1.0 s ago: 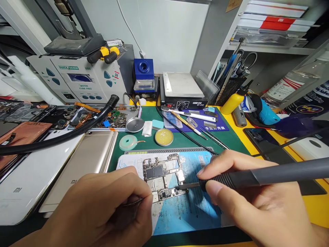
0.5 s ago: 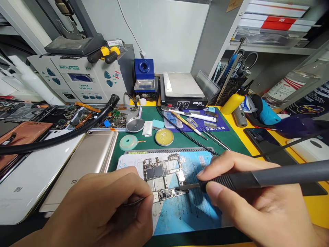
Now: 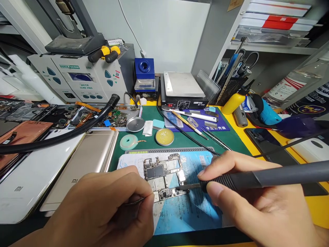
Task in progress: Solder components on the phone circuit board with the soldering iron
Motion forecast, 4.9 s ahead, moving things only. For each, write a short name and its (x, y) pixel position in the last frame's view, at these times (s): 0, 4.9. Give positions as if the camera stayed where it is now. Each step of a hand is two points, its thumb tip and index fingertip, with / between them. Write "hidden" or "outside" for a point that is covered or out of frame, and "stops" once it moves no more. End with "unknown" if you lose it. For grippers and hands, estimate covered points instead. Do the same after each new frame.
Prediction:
gray soldering iron: (247, 179) (256, 200)
right hand: (206, 181)/(202, 185) (219, 193)/(215, 202)

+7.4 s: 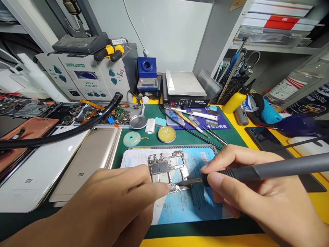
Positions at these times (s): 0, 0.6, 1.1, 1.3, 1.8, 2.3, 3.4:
gray soldering iron: (247, 174) (247, 174) (247, 178) (247, 179) (248, 180) (249, 184) (252, 191)
left hand: (137, 190)/(168, 196) (135, 190)/(166, 196) (137, 190)/(167, 194) (137, 189)/(168, 193) (135, 191)/(166, 194) (139, 189)/(164, 189) (165, 187)/(173, 173)
right hand: (194, 185)/(210, 189) (196, 184)/(209, 191) (197, 180)/(207, 191) (197, 180)/(209, 192) (195, 183)/(209, 194) (201, 181)/(208, 195) (206, 181)/(204, 195)

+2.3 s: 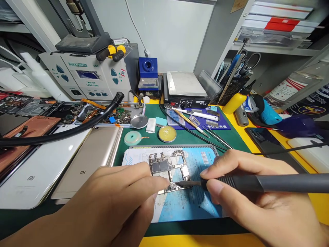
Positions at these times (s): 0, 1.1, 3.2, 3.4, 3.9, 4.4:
gray soldering iron: (248, 183) (251, 190) (304, 218) (302, 213) (309, 222) (296, 209)
phone circuit board: (169, 172) (169, 172) hidden (188, 185) (212, 208) (186, 176)
left hand: (140, 187)/(165, 187) (165, 186)/(173, 172) unknown
right hand: (201, 180)/(207, 193) (206, 180)/(204, 193) (208, 206)/(203, 167) (209, 203)/(208, 173) (212, 202)/(215, 179) (226, 167)/(228, 153)

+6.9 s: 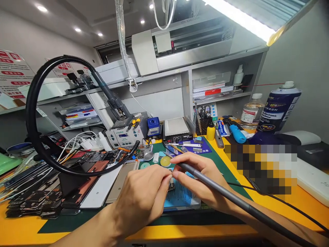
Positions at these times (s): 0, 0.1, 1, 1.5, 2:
gray soldering iron: (206, 180) (206, 180) (201, 171) (201, 172) (200, 175)
phone circuit board: (170, 183) (170, 182) (161, 182) stops
left hand: (171, 177)/(171, 179) (171, 175)/(170, 179) (153, 169)/(150, 178) (163, 176)/(160, 177) (162, 175)/(157, 186)
right hand: (171, 173)/(169, 167) (172, 173)/(169, 167) (171, 170)/(170, 159) (170, 171)/(169, 164) (169, 173)/(168, 165)

